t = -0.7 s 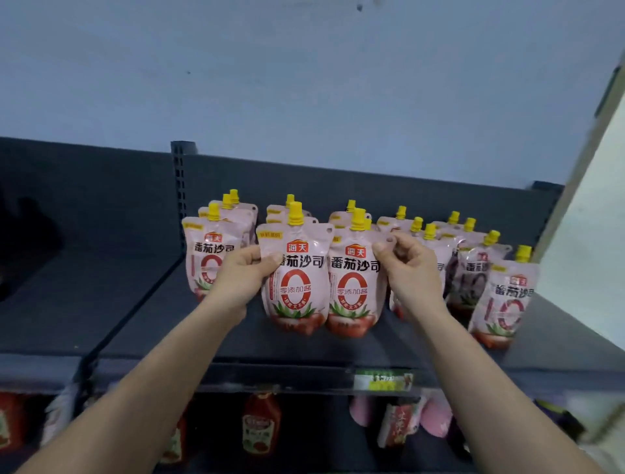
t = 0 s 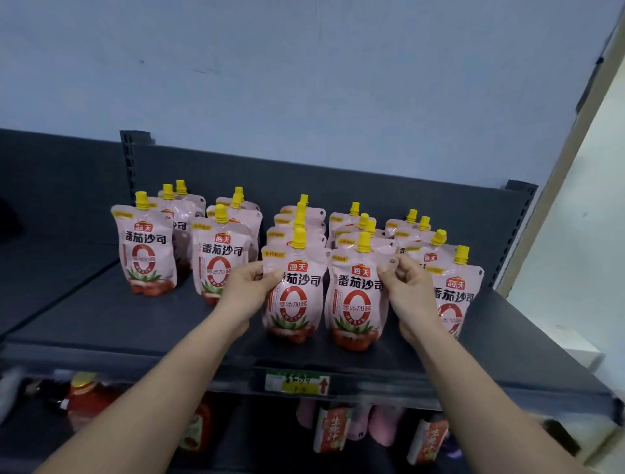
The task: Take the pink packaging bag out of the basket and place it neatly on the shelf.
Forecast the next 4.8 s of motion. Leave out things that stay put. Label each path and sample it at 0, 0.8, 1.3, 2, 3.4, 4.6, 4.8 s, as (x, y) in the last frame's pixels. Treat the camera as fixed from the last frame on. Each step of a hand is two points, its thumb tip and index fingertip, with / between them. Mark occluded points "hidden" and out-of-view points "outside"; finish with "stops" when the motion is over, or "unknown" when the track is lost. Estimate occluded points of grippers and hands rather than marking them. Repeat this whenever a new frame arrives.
pink ketchup pouch with yellow cap: (294, 291) (289, 289) (288, 289) (289, 290) (258, 317) hidden hidden
left hand: (279, 271)/(287, 270) (275, 271)/(282, 262) (304, 246)/(300, 228) (308, 246)/(304, 219) outside outside outside
right hand: (379, 264)/(374, 268) (384, 265)/(384, 244) (360, 241)/(371, 224) (358, 245)/(370, 223) outside outside outside

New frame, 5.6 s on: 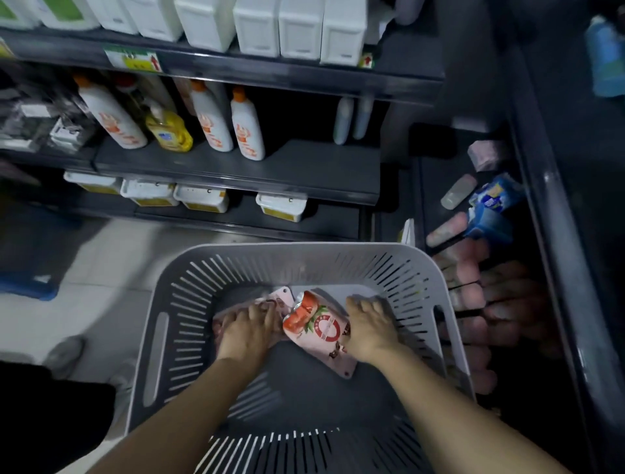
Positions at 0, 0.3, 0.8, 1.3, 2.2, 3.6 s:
pink ketchup pouch with yellow cap: (250, 316) (246, 318) (256, 342) (261, 380) hidden hidden
pink ketchup pouch with yellow cap: (321, 330) (318, 347) (335, 335) (360, 340) hidden hidden
left hand: (263, 334)/(271, 295) (262, 327)/(272, 301) (262, 328)/(264, 316) (320, 368)/(314, 342) unknown
right hand: (339, 336)/(350, 290) (345, 352)/(349, 336) (357, 326)/(348, 323) (383, 302)/(361, 293) unknown

